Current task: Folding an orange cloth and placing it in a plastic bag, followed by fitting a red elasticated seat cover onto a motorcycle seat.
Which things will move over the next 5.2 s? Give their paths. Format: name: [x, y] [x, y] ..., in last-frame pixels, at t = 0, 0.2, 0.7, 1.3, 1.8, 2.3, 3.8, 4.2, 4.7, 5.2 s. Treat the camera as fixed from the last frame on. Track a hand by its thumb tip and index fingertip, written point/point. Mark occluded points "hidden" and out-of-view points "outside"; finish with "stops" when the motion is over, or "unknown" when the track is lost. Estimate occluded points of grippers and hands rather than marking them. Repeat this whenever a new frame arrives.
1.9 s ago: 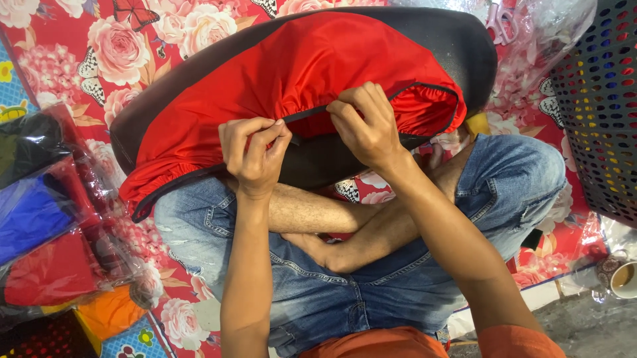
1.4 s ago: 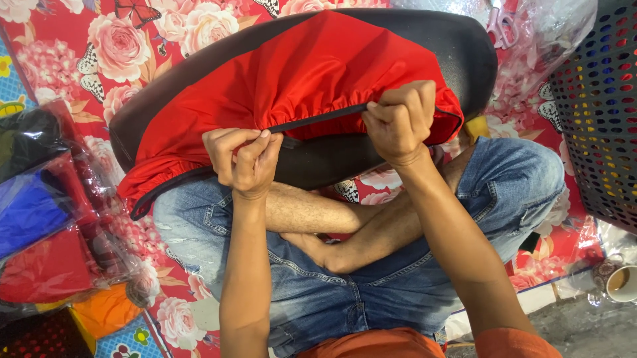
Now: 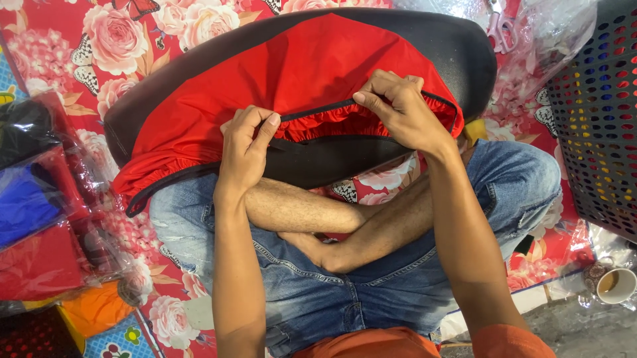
red elasticated seat cover: [296, 82] [295, 81] [293, 79] [279, 87] [260, 86] [260, 85] [268, 90] [268, 88] [272, 89] [266, 92]
left hand: [277, 115]/[280, 130] [279, 114]/[280, 125] [264, 113]/[273, 110] [309, 120]/[309, 119] [263, 111]/[261, 115] [257, 115]/[257, 121] [268, 112]/[274, 121] [286, 122]/[283, 120] [280, 133]/[267, 129] [293, 117]/[302, 119]
right hand: [355, 96]/[360, 111] [354, 96]/[360, 110] [356, 88]/[351, 86] [330, 125]/[332, 125] [345, 96]/[345, 106] [376, 89]/[375, 101] [358, 90]/[356, 105] [352, 98]/[351, 106] [367, 93]/[358, 104] [337, 122]/[339, 126]

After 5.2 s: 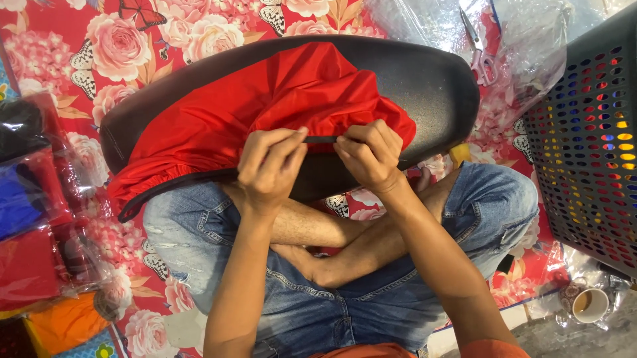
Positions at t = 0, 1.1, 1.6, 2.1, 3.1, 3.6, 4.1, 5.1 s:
red elasticated seat cover: [274, 104] [268, 103] [259, 100] [259, 100] [262, 106] [262, 105] [262, 105] [257, 100]
left hand: [299, 129]/[307, 130] [259, 120]/[265, 127] [281, 122]/[286, 130] [301, 133]/[297, 125] [283, 127]/[284, 132] [277, 133]/[277, 139] [264, 126]/[267, 133] [273, 119]/[277, 137]
right hand: [339, 136]/[339, 140] [397, 95]/[395, 108] [354, 113]/[353, 128] [355, 114]/[349, 118] [353, 118]/[356, 128] [365, 115]/[369, 122] [376, 110]/[380, 112] [354, 108]/[353, 130]

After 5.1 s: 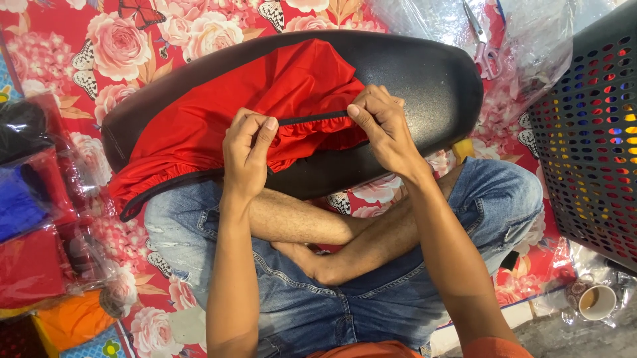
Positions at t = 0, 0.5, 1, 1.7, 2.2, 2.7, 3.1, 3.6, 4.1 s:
red elasticated seat cover: [254, 97] [251, 99] [239, 109] [261, 104] [265, 107] [264, 104] [271, 104] [280, 103] [276, 103]
left hand: [271, 117]/[275, 135] [260, 118]/[274, 113] [305, 132]/[314, 137] [285, 129]/[281, 144] [299, 128]/[293, 141] [254, 118]/[256, 110] [280, 124]/[280, 120] [268, 122]/[276, 135] [256, 118]/[263, 112]
right hand: [353, 104]/[352, 127] [341, 112]/[338, 110] [326, 132]/[329, 141] [401, 85]/[393, 99] [386, 94]/[383, 107] [364, 94]/[364, 107] [350, 106]/[350, 97] [356, 107]/[358, 130] [358, 112]/[348, 114]

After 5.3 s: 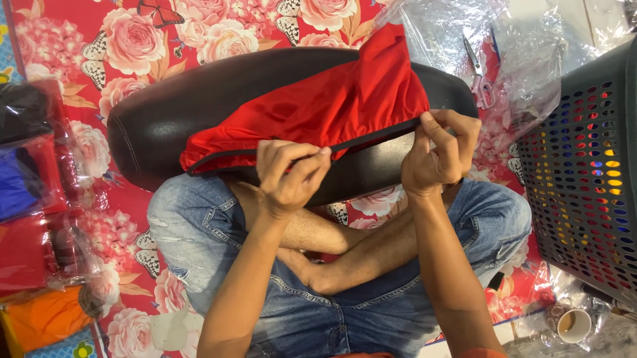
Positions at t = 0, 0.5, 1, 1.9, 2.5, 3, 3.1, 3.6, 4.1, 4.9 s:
red elasticated seat cover: [323, 109] [320, 112] [322, 111] [312, 113] [313, 110] [312, 108] [311, 108] [314, 106] [347, 118] [347, 117]
left hand: [327, 142]/[323, 159] [279, 126]/[284, 135] [258, 117]/[263, 126] [293, 128]/[294, 138] [296, 137]/[305, 124] [307, 132]/[307, 135] [301, 130]/[300, 132] [295, 129]/[294, 132] [295, 131]/[299, 136] [297, 126]/[297, 126]
right hand: [428, 107]/[420, 115] [369, 133]/[369, 144] [374, 132]/[374, 141] [361, 123]/[357, 142] [357, 134]/[353, 137] [327, 157]/[340, 142] [327, 160]/[331, 144] [370, 130]/[362, 131] [388, 126]/[376, 131] [355, 144]/[343, 143]

